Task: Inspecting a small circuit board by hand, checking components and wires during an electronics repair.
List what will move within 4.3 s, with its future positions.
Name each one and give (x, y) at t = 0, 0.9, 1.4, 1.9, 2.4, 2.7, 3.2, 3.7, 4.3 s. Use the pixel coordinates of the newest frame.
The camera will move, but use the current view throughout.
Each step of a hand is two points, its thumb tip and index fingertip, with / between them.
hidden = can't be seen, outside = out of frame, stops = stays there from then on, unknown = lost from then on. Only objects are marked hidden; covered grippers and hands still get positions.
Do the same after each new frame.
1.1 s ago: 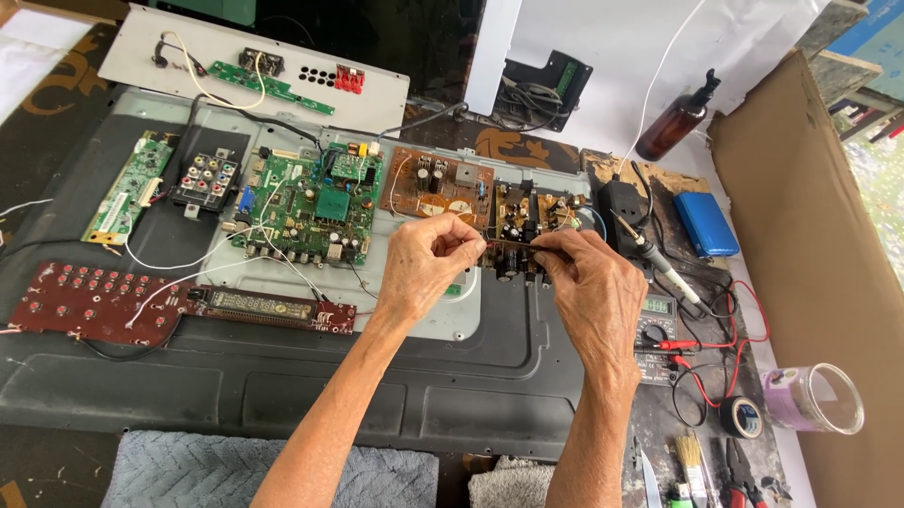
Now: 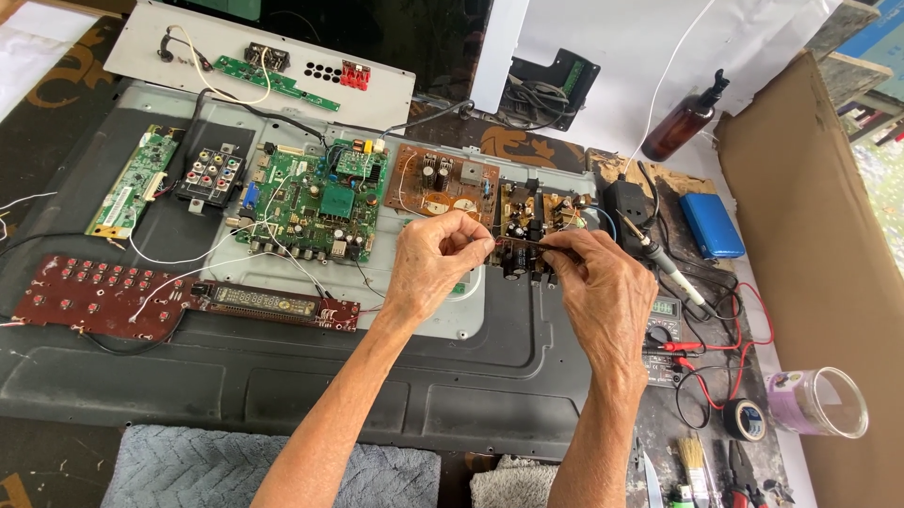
small dark red circuit board with capacitors: (527, 260) (529, 262) (529, 264) (536, 273) (545, 293) (542, 296) stops
thin red wire: hidden hidden hidden (498, 246) (496, 260) (497, 267) (498, 273) (494, 269) (482, 260)
left hand: (487, 248)/(489, 246) (483, 249)/(486, 248) (485, 250)/(488, 250) (480, 244)/(485, 248) (467, 267)/(470, 280) (471, 275)/(472, 284) (475, 278)/(476, 285) (479, 268)/(476, 282) (460, 254)/(461, 271)
right hand: (547, 250)/(540, 244) (545, 252)/(539, 247) (543, 255)/(539, 249) (560, 267)/(554, 253) (557, 274)/(549, 269) (552, 275)/(542, 271) (541, 268)/(533, 258) (506, 275)/(498, 273) (501, 273)/(495, 268)

